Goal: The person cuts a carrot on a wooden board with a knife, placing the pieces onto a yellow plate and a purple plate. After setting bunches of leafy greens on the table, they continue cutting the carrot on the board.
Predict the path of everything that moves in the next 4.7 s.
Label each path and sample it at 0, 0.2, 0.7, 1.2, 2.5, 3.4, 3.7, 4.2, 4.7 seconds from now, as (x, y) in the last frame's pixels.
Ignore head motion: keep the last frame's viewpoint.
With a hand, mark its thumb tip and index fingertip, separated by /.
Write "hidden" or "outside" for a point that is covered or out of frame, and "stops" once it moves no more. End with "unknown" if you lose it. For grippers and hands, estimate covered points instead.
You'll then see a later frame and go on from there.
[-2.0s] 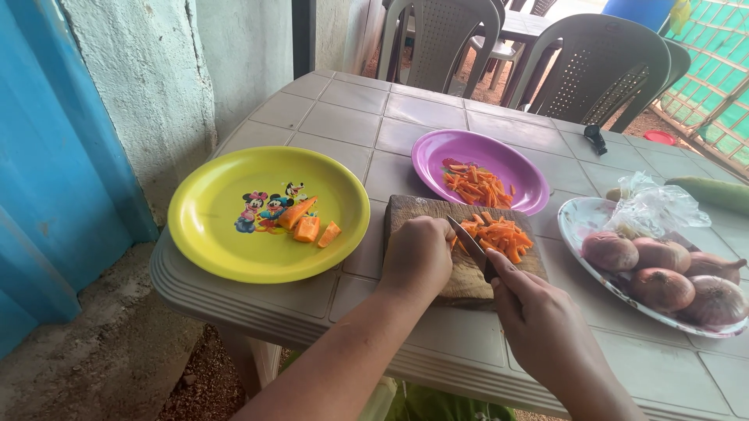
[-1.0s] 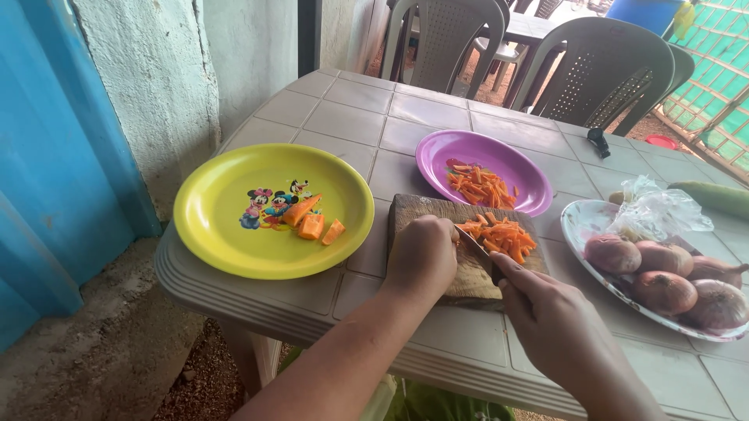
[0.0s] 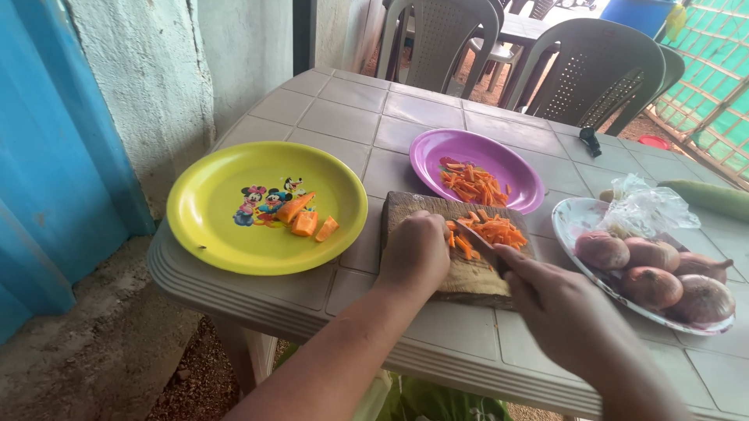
black-handled knife: (489, 255) (475, 256) (466, 256) (501, 288) (469, 261) (528, 280) (525, 278) (528, 283) (479, 273)
small carrot piece: (451, 234) (447, 239) (449, 238) (450, 238) hidden (461, 250) (467, 256) (464, 249) hidden
left hand: (440, 236)/(443, 239) (440, 239)/(441, 239) (444, 245)/(445, 240) (444, 239)/(444, 242) (444, 247)/(442, 240) (466, 254)/(463, 240) (469, 264)/(460, 257) (466, 256)/(460, 252) (446, 229)/(443, 225)
right hand: (500, 279)/(498, 245) (486, 278)/(483, 243) (473, 275)/(471, 247) (519, 307)/(504, 277) (477, 281)/(472, 253) (551, 308)/(545, 275) (545, 311)/(535, 280) (540, 303)/(541, 274) (489, 293)/(485, 261)

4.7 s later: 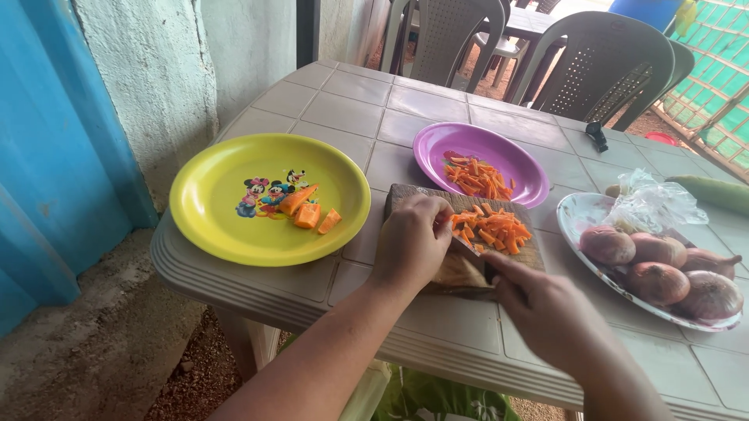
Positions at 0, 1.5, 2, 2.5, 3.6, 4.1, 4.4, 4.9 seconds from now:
black-handled knife: (480, 264) (475, 262) (482, 258) (467, 249) (481, 254) (466, 245) (463, 249) (507, 276)
left hand: (448, 220)/(445, 216) (451, 228)/(447, 230) (452, 229)/(448, 230) (443, 235)/(443, 233) (440, 233)/(442, 230) (443, 241)/(440, 230) (442, 237)/(439, 228) (448, 230)/(444, 227)
right hand: (490, 284)/(486, 252) (485, 286)/(481, 254) (489, 280)/(491, 250) (475, 269)/(471, 240) (490, 274)/(493, 251) (478, 267)/(476, 239) (469, 268)/(465, 236) (524, 303)/(515, 270)

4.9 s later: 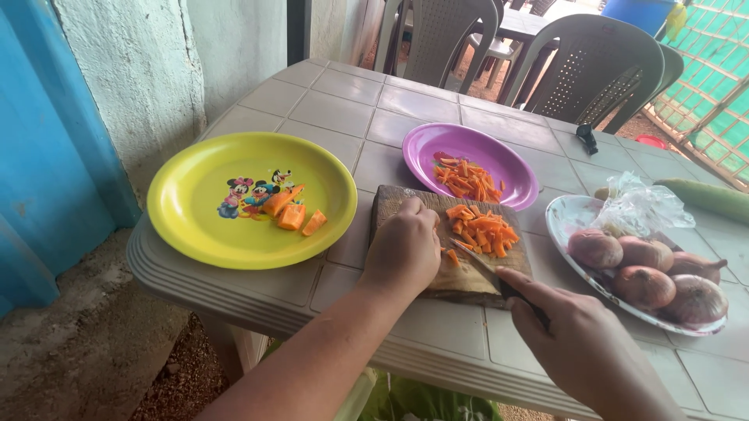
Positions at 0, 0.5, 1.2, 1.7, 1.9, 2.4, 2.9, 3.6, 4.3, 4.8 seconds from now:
black-handled knife: (494, 280) (555, 268) (543, 271) (534, 273) stops
pile of cut carrot strips: (483, 230) (483, 230) (483, 230) (438, 223) (422, 206) (426, 205) hidden hidden (462, 216) (467, 167)
left hand: (435, 231)/(431, 228) (441, 220)/(436, 214) (418, 214)/(421, 188) (415, 208)/(419, 186) (416, 209)/(420, 187) (421, 211)/(425, 191) (434, 265)/(420, 230) (458, 260)/(444, 202) (431, 237)/(433, 216) (425, 241)/(431, 221)
right hand: (511, 306)/(502, 272) (548, 292)/(549, 252) (489, 263)/(517, 224) (427, 253)/(429, 197) (424, 244)/(413, 225) (446, 237)/(431, 223) (440, 237)/(424, 223) (440, 232)/(427, 219) (457, 203)/(462, 209) (488, 141)/(487, 137)

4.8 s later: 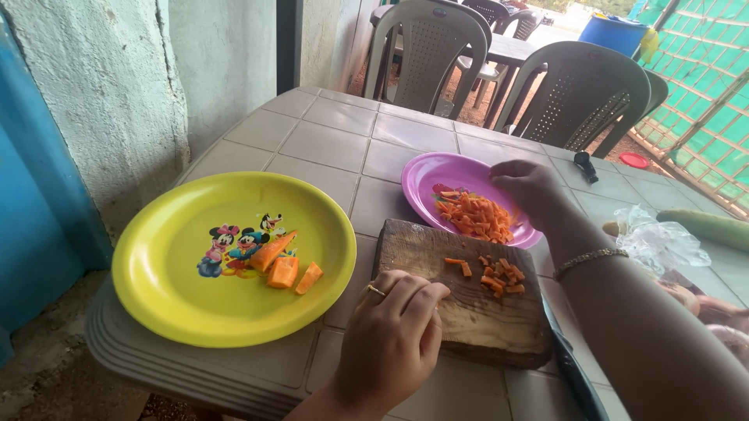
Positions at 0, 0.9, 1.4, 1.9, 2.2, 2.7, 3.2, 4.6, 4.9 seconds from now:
left hand: (434, 309)/(441, 286) (428, 304)/(433, 289) (425, 303)/(432, 287) (425, 304)/(430, 288) (425, 303)/(431, 287) (425, 304)/(431, 288) (421, 303)/(428, 287) (420, 306)/(425, 290) (374, 306)/(381, 286)
right hand: (493, 178)/(490, 173) (501, 273)/(502, 264) (502, 266)/(494, 256) (471, 221)/(494, 239) (479, 189)/(498, 218) (506, 239)/(490, 226) (499, 292)/(485, 268) (519, 228)/(520, 219) (559, 289)/(577, 292)

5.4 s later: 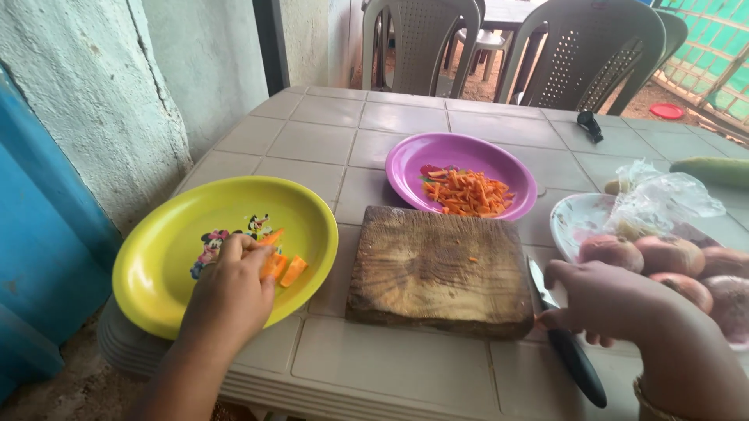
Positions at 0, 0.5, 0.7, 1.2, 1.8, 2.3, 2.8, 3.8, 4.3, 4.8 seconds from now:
black-handled knife: (556, 322) (563, 277) (538, 229) (497, 235) (492, 262) (484, 266) (489, 268) (500, 272) (466, 262) (475, 295)
thick carrot chunk: (273, 267) (268, 268) (271, 264) (451, 244) (448, 239) (448, 243) stops
left hand: (271, 281)/(269, 255) (260, 278)/(265, 252) (266, 275)/(269, 253) (457, 246)/(448, 238) (450, 245)/(447, 231) (450, 244)/(450, 236) (449, 244)/(448, 237) (450, 245)/(448, 239) (443, 244)/(446, 237) (442, 242)/(444, 232)
right hand: (544, 322)/(560, 303) (559, 272)/(560, 264) (543, 234)/(540, 218) (510, 257)/(506, 221) (505, 287)/(504, 252) (494, 288)/(487, 255) (501, 291)/(497, 250) (508, 289)/(503, 253) (481, 281)/(471, 244) (494, 318)/(485, 279)

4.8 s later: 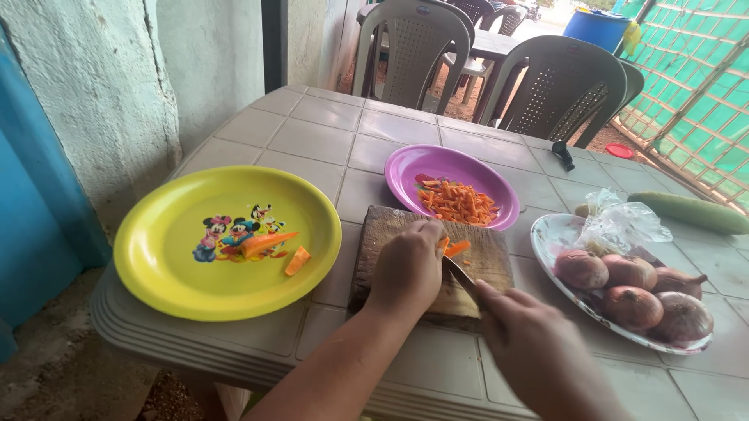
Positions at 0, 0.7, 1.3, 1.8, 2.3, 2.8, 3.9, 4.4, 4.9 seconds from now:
black-handled knife: (470, 287) (467, 256) (483, 265) (454, 262) (468, 259) (451, 254) (448, 243) (469, 277) (460, 257)
right hand: (482, 311)/(475, 276) (468, 267)/(474, 266) (489, 282)/(490, 269) (453, 269)/(455, 261) (475, 277)/(478, 262) (455, 266)/(456, 261) (453, 259)/(455, 255) (478, 293)/(478, 285) (466, 272)/(467, 261)

